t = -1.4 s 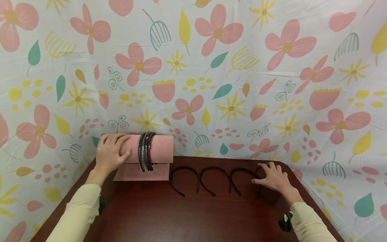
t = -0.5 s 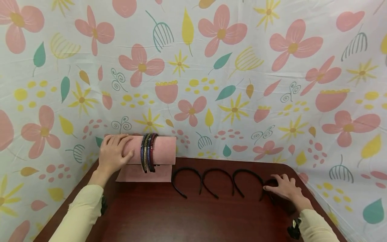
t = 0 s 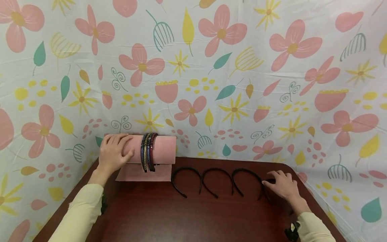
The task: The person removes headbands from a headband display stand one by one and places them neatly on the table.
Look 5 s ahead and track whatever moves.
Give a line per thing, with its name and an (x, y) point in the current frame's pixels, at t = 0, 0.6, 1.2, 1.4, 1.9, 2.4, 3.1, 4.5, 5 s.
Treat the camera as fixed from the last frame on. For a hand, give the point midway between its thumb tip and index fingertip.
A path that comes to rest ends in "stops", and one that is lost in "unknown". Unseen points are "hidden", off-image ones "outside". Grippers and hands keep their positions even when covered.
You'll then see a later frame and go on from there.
right hand: (272, 178) (256, 171) (238, 171) (233, 169) (220, 166) (206, 159) (186, 150) (155, 145) (162, 146)

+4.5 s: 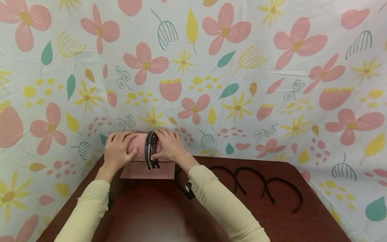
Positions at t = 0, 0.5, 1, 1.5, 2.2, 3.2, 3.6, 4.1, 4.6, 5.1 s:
red beaded headband: (156, 149) (162, 148) (170, 148) (176, 148) (180, 150) (184, 170) (188, 182) (191, 195) (195, 209) (197, 213)
right hand: (159, 143) (166, 144) (172, 143) (178, 141) (186, 144) (186, 160) (186, 170) (187, 186) (187, 201) (184, 206)

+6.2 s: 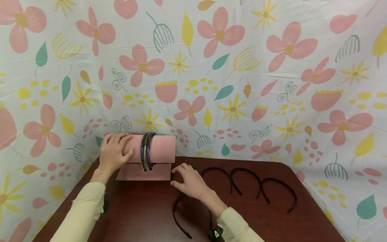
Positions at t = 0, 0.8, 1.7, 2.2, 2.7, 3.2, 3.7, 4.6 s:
blue beaded headband: (149, 151) (149, 151) (149, 150) (152, 149) (160, 149) (173, 150) (184, 155) (203, 174)
right hand: (178, 178) (171, 153) (155, 146) (157, 147) (165, 147) (177, 147) (189, 152) (207, 167)

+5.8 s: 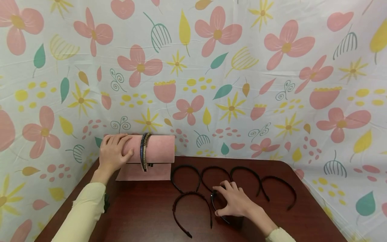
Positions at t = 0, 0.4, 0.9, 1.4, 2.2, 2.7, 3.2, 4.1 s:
right hand: (219, 200) (219, 205) (218, 205) (215, 193) (202, 177) (195, 169) (183, 161) (160, 148)

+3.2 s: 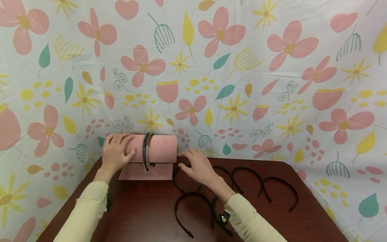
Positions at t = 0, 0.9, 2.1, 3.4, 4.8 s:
gold beaded headband: (148, 151) (148, 151) (154, 150) (192, 156) (228, 185)
right hand: (185, 161) (162, 147) (158, 147) (195, 149) (227, 176)

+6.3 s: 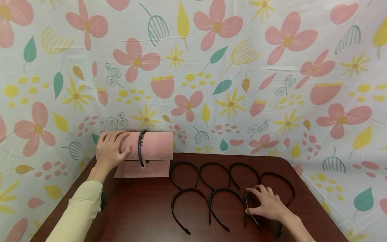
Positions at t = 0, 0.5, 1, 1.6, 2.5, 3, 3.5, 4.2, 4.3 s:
right hand: (251, 199) (253, 199) (253, 194) (238, 176) (209, 157) (189, 148) (171, 141) (153, 140) (152, 140)

